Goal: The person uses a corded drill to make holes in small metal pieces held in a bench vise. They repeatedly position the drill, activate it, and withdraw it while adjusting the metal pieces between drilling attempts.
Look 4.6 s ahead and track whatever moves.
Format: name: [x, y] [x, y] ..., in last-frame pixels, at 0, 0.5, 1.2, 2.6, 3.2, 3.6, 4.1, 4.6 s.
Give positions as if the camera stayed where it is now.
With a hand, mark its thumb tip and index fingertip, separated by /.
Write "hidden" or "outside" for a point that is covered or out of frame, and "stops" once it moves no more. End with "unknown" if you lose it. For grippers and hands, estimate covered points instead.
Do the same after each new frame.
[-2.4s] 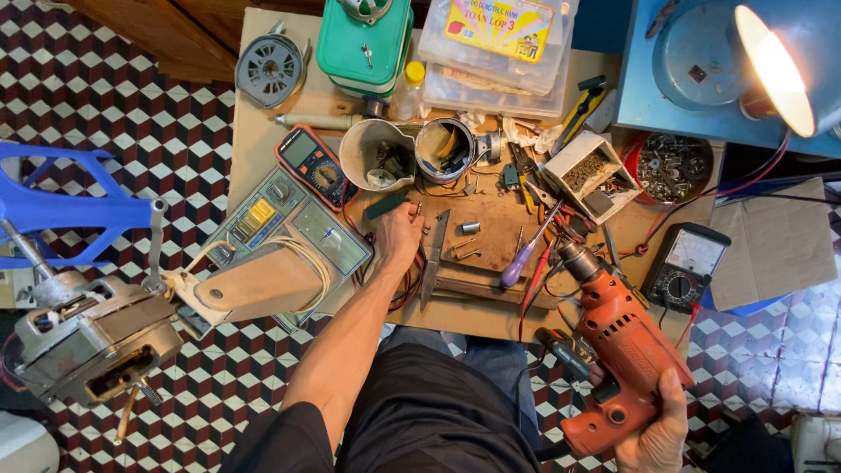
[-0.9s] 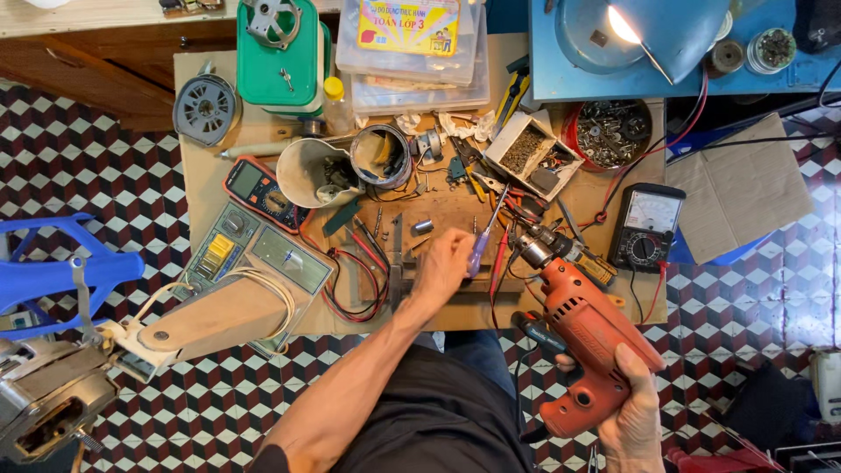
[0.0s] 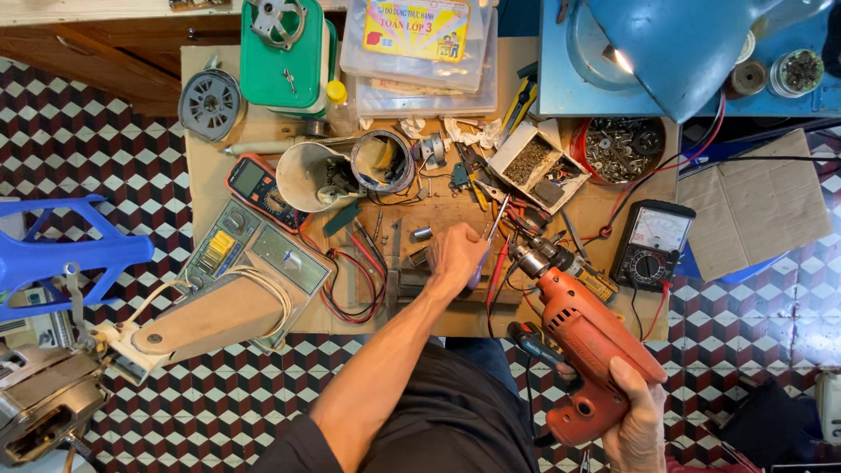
orange corded drill: [589, 336] [579, 328] [557, 347] [517, 282] stops
thin drill bit: hidden [498, 215] [407, 260] [370, 271] [380, 276] [425, 246] [582, 171] [579, 179]
small brass-colored metal block: hidden hidden hidden hidden hidden [456, 244] [606, 154] [586, 172]
left hand: [485, 242]/[478, 245] [477, 232]/[486, 229] [417, 276]/[425, 276] [362, 268]/[366, 260] [360, 278]/[360, 272] [400, 255]/[408, 246] [553, 203]/[560, 185] [553, 225]/[559, 200]
right hand: [620, 362]/[601, 333] [609, 353]/[589, 325] [583, 367]/[577, 341] [432, 279]/[433, 269] [434, 269]/[438, 264] [486, 246]/[484, 249] [628, 178]/[602, 165] [609, 192]/[580, 185]

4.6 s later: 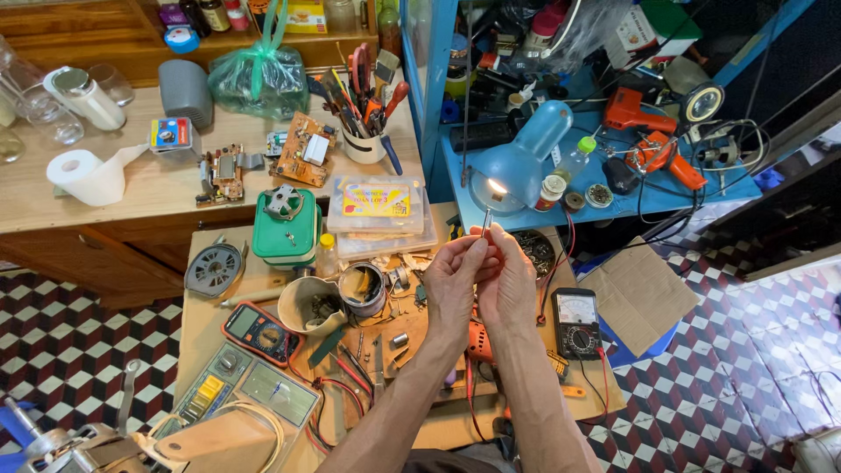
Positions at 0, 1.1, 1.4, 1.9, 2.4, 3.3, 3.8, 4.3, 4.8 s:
thin drill bit: [485, 223] [459, 261] [440, 260] [477, 153] [473, 165] [481, 221] [491, 214] [500, 212] [450, 266]
small brass-colored metal block: [489, 223] [461, 255] [471, 267] [523, 193] [508, 202] [484, 215] [497, 212] [505, 208] hidden
left hand: [480, 245]/[481, 240] [453, 284]/[455, 279] [439, 276]/[441, 272] [473, 163]/[467, 162] [467, 177]/[464, 178] [479, 233]/[478, 235] [489, 227]/[488, 230] [497, 226]/[496, 228] [441, 250]/[441, 251]
right hand: [502, 229]/[489, 232] [472, 267]/[459, 267] [489, 267]/[480, 266] [541, 198]/[533, 198] [537, 196]/[528, 199] [497, 226]/[489, 224] [506, 219]/[495, 219] [513, 217]/[503, 217] [490, 249]/[484, 251]

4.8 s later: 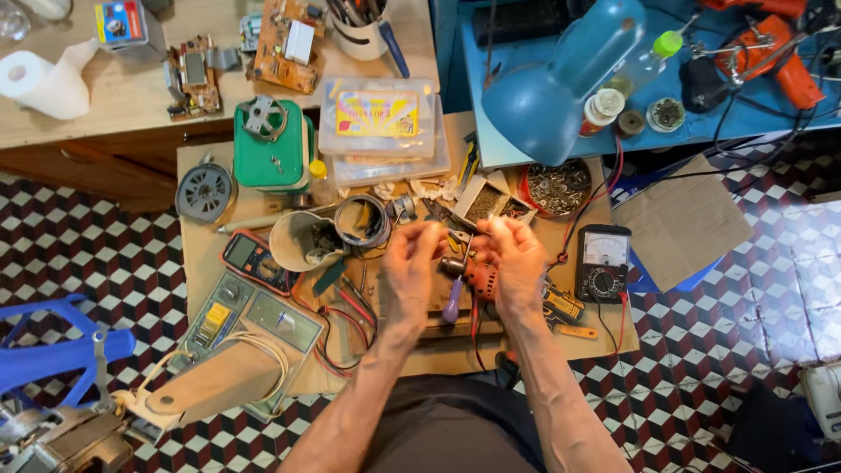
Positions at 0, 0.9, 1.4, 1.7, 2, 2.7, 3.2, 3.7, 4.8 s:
orange corded drill: [484, 279] [504, 300] [505, 294] [552, 301] [542, 307] [534, 332] [555, 337] [549, 349] [544, 366]
thin drill bit: [442, 250] [352, 331] [392, 376] [410, 350] [427, 326] [430, 303] [433, 286] [430, 296] [432, 315]
left hand: [432, 231]/[433, 227] [334, 326]/[342, 328] [377, 371]/[385, 361] [410, 334]/[417, 327] [411, 326]/[423, 320] [405, 310]/[424, 304] [430, 302]/[454, 296] [426, 308]/[449, 303] [477, 307]/[483, 327]
right hand: [494, 227]/[487, 226] [507, 342]/[518, 344] [521, 333]/[515, 336] [581, 361]/[573, 366] [585, 377]/[572, 376] [548, 403]/[536, 367] [585, 382]/[546, 366] [569, 400]/[548, 367] [538, 415]/[541, 364]

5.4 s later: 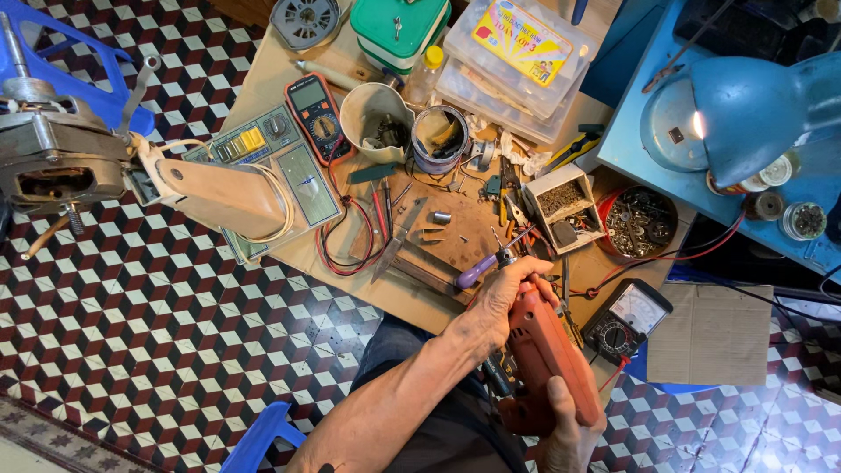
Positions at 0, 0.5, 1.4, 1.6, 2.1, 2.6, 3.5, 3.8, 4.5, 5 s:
orange corded drill: [549, 357] [573, 345] [575, 335] [556, 320] [533, 299] [519, 267] [529, 252] [532, 253] [537, 252] [544, 255]
thin drill bit: [495, 238] [513, 243] [508, 244] [489, 246] [476, 240] [470, 234] [468, 242] [470, 243] stops
small brass-colored metal block: hidden hidden [454, 241] [462, 248] [468, 248] [474, 247] [482, 250] stops
left hand: [545, 258]/[544, 290] [425, 244]/[410, 216] [459, 245]/[455, 226] [465, 254]/[464, 236] [472, 258]/[470, 237] [477, 255]/[472, 243] [476, 260]/[481, 240] stops
right hand: [556, 381]/[564, 350] [590, 367]/[578, 351] [586, 351]/[591, 334] [558, 338]/[576, 315] [527, 314]/[551, 296] [511, 286]/[537, 252] [526, 269]/[542, 237] [526, 273]/[547, 239] [532, 265]/[549, 244] [544, 268]/[561, 249]

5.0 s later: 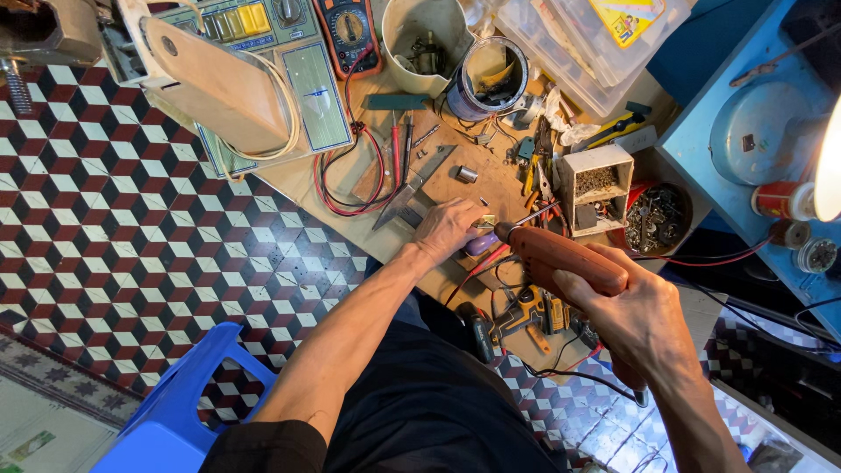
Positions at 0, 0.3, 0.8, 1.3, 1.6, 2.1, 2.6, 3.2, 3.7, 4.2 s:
orange corded drill: [565, 263] [586, 280] [558, 305] [571, 341] [564, 348] [551, 318] [547, 302] [557, 292] [548, 302] [554, 295]
thin drill bit: [490, 225] [503, 222] [491, 236] [507, 259] [511, 264] hidden hidden hidden hidden hidden
small brass-colored metal block: [485, 221] [483, 220] [478, 223] [474, 219] [476, 220] [532, 184] [593, 153] [532, 175] [421, 200] [432, 213]
left hand: [473, 232]/[488, 212] [472, 235]/[483, 212] [472, 233]/[480, 213] [475, 231]/[477, 211] [484, 233]/[481, 207] [538, 203]/[540, 173] [594, 173]/[600, 146] [543, 189]/[537, 167] [420, 176]/[439, 189] [448, 228]/[438, 198]
right hand: [564, 280]/[583, 259] [586, 296]/[610, 272] [553, 324]/[576, 302] [569, 356]/[594, 339] [565, 366]/[586, 349] [545, 333]/[569, 323] [544, 314]/[564, 320] [552, 299]/[568, 296] [544, 310]/[564, 305] [552, 307]/[569, 296]

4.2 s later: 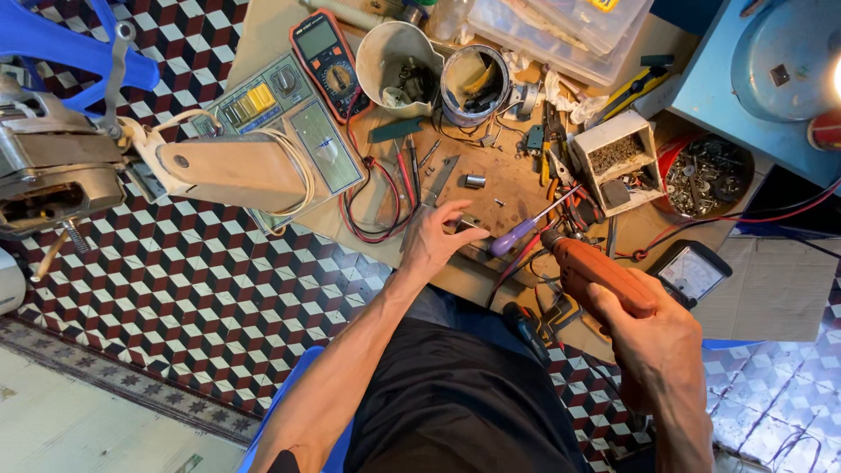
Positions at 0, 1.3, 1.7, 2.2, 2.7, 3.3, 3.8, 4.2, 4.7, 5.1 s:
orange corded drill: [602, 279] [556, 276] [552, 270] [543, 260] [535, 257] [529, 252] [529, 245] [535, 239] stops
small brass-colored metal block: [465, 226] [482, 221] [483, 220] stops
right hand: [600, 293]/[620, 275] [552, 299]/[575, 268] [548, 289]/[574, 259] [530, 281]/[564, 249] [529, 287]/[558, 240] [524, 276]/[549, 229] [522, 268]/[545, 227] [524, 260]/[550, 223] [533, 258]/[567, 222] [529, 261]/[556, 219]

